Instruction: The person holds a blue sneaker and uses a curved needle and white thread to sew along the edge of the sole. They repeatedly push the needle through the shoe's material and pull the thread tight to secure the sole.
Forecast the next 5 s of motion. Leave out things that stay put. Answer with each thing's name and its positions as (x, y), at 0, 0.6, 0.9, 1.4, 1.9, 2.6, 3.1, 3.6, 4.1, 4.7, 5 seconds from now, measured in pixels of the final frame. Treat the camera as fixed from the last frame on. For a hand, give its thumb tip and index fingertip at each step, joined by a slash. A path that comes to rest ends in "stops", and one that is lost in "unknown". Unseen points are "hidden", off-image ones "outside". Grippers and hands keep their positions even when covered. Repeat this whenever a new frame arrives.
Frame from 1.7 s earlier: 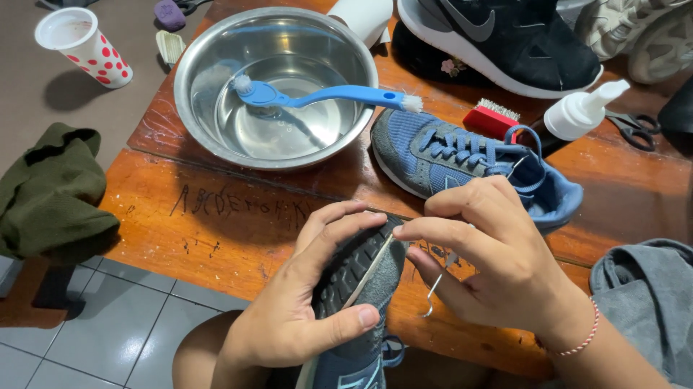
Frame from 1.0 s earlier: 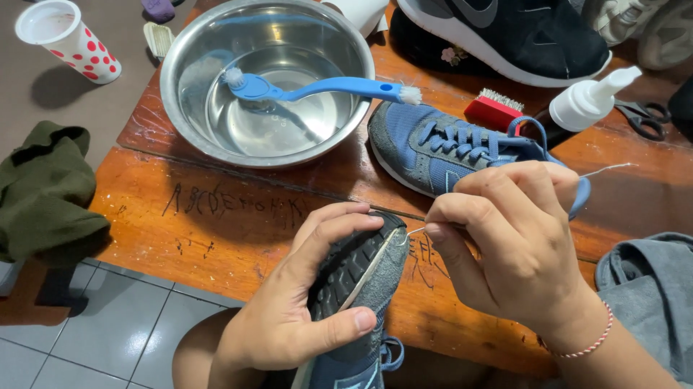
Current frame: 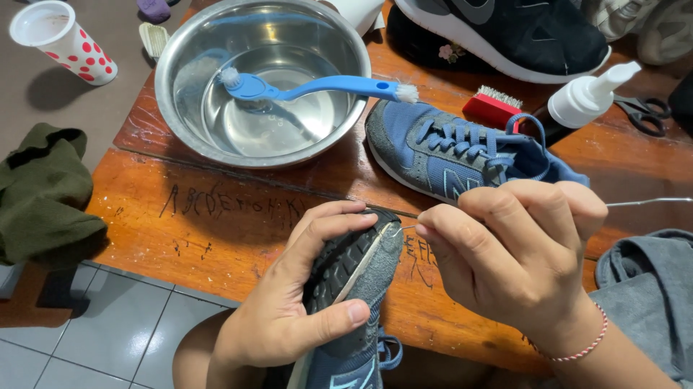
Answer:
metal pick with curved needle tips: (536, 216) (530, 212) (540, 210) (536, 207) (543, 202) (534, 204) (540, 202) (535, 197) (520, 202) (513, 197) (516, 197)
right hand: (426, 221)/(437, 221) (423, 226)/(432, 229) (422, 221)/(435, 220) (431, 219)/(443, 222) (441, 208)/(448, 213) (429, 212)/(439, 218) (438, 215)/(448, 221) (436, 201)/(445, 209) (424, 211)/(433, 219) stops

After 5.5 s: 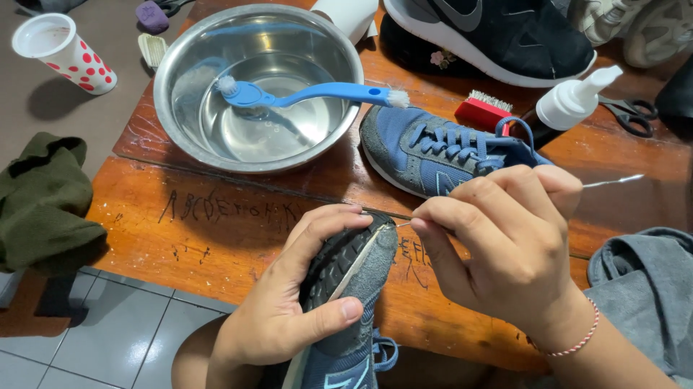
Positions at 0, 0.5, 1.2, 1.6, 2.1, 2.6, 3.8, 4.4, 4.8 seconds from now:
metal pick with curved needle tips: (511, 201) (516, 199) (531, 201) (523, 199) (530, 199) (532, 206) (526, 204) (522, 202) (528, 210)

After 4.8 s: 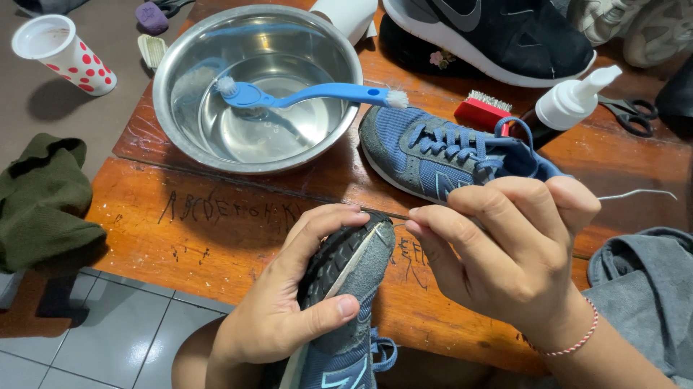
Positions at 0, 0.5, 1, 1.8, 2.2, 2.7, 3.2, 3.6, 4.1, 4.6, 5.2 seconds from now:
blue New Balance sneaker: (340, 290) (340, 290) (341, 290) (341, 290) (342, 289) (343, 288) (343, 288) (339, 291) (326, 324) stops
metal pick with curved needle tips: (526, 210) (525, 207) (523, 205) (526, 203) (523, 206) (527, 203) (523, 202) (515, 198) (465, 217) (443, 248) (402, 292)
left hand: (353, 303)/(361, 222) (353, 305)/(363, 222) (355, 306)/(364, 223) (355, 305)/(365, 222) (355, 303)/(365, 224) (357, 301)/(366, 222) (357, 303)/(367, 224) (356, 302)/(364, 220) (335, 278)/(354, 206) (327, 247)/(346, 201) (321, 241)/(338, 200)
right hand: (409, 222)/(420, 215) (411, 217)/(423, 218) (410, 218)/(425, 215) (414, 216)/(426, 217) (412, 217)/(423, 218) (415, 210)/(431, 216) (415, 210)/(429, 217) (414, 213)/(428, 211) (407, 237)/(411, 221) (391, 284)/(396, 276) (358, 351)/(358, 319)

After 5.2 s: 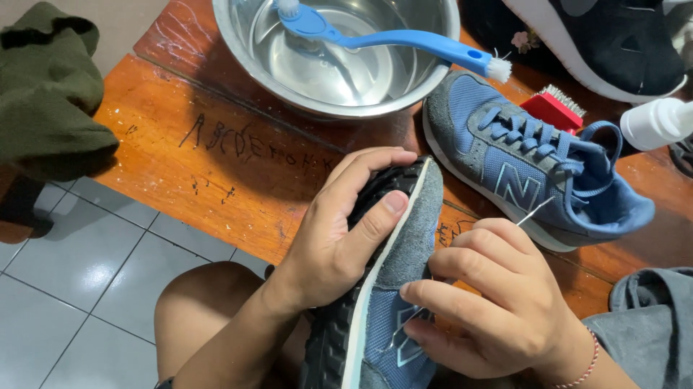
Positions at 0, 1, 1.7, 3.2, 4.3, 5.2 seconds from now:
blue New Balance sneaker: (374, 292) (391, 281) (391, 287) (399, 283) (400, 290) (321, 274)
metal pick with curved needle tips: (468, 272) (562, 213) (561, 216) (580, 197) (581, 205) outside
left hand: (396, 199)/(411, 159) (400, 218)/(423, 170) (413, 236)/(427, 176) (404, 241)/(422, 178) (396, 242)/(418, 185) (256, 203)/(238, 171)
right hand: (408, 323)/(408, 291) (499, 215)/(491, 208) (483, 217)/(473, 214) (501, 188)/(502, 188) (493, 198)/(492, 196) outside

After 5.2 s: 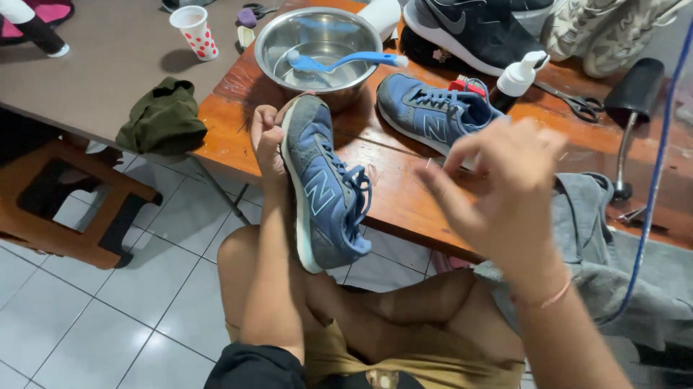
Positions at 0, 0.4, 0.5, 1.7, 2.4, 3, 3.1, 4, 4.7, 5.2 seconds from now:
blue New Balance sneaker: (323, 186) (331, 173) (334, 169) (400, 279) (418, 320) (409, 320) (405, 320) (355, 296) (332, 268) (325, 223)
metal pick with curved needle tips: (476, 171) (408, 264) (407, 254) (480, 344) (527, 313) (477, 307) (486, 303) (383, 212) (395, 166) (424, 147)
left hand: (282, 133)/(272, 126) (274, 136)/(265, 147) (272, 134)/(264, 147) (415, 262)/(405, 212) (449, 307)/(416, 226) (430, 269)/(413, 241) (427, 267)/(411, 241) (381, 268)/(354, 236) (353, 225)/(351, 199) (365, 181)/(359, 162)
right hand: (410, 170)/(451, 178) (343, 282)/(376, 259) (345, 270)/(375, 242) (453, 334)/(442, 307) (507, 307)/(488, 287) (444, 294)/(449, 269) (448, 299)/(452, 267) (368, 235)/(360, 222) (385, 174)/(368, 166) (402, 154)/(407, 151)

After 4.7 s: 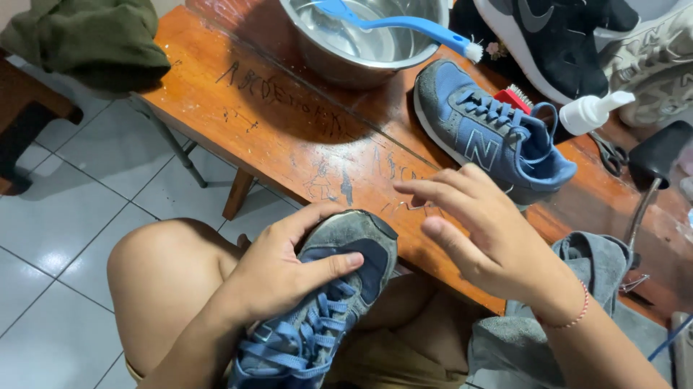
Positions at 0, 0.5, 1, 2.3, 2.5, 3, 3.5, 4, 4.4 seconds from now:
blue New Balance sneaker: (319, 308) (325, 257) (380, 238) (376, 229) (389, 215) (387, 204) stops
metal pick with curved needle tips: (439, 205) (477, 186) (447, 212) (496, 155) (502, 161) (492, 160) (484, 164) (488, 164) (494, 165)
left hand: (358, 259)/(357, 216) (390, 212)/(381, 175) (391, 243)/(393, 182) (398, 238)/(399, 161) (410, 233)/(419, 161) (403, 220)/(412, 154) (409, 226)/(414, 157) stops
right hand: (428, 219)/(396, 188) (448, 189)/(450, 182) (416, 226)/(419, 177) (452, 159)/(448, 146) (460, 176)/(453, 156) (444, 171)/(443, 166) (437, 173)/(435, 166) (441, 178)/(439, 166) (444, 178)/(443, 170)

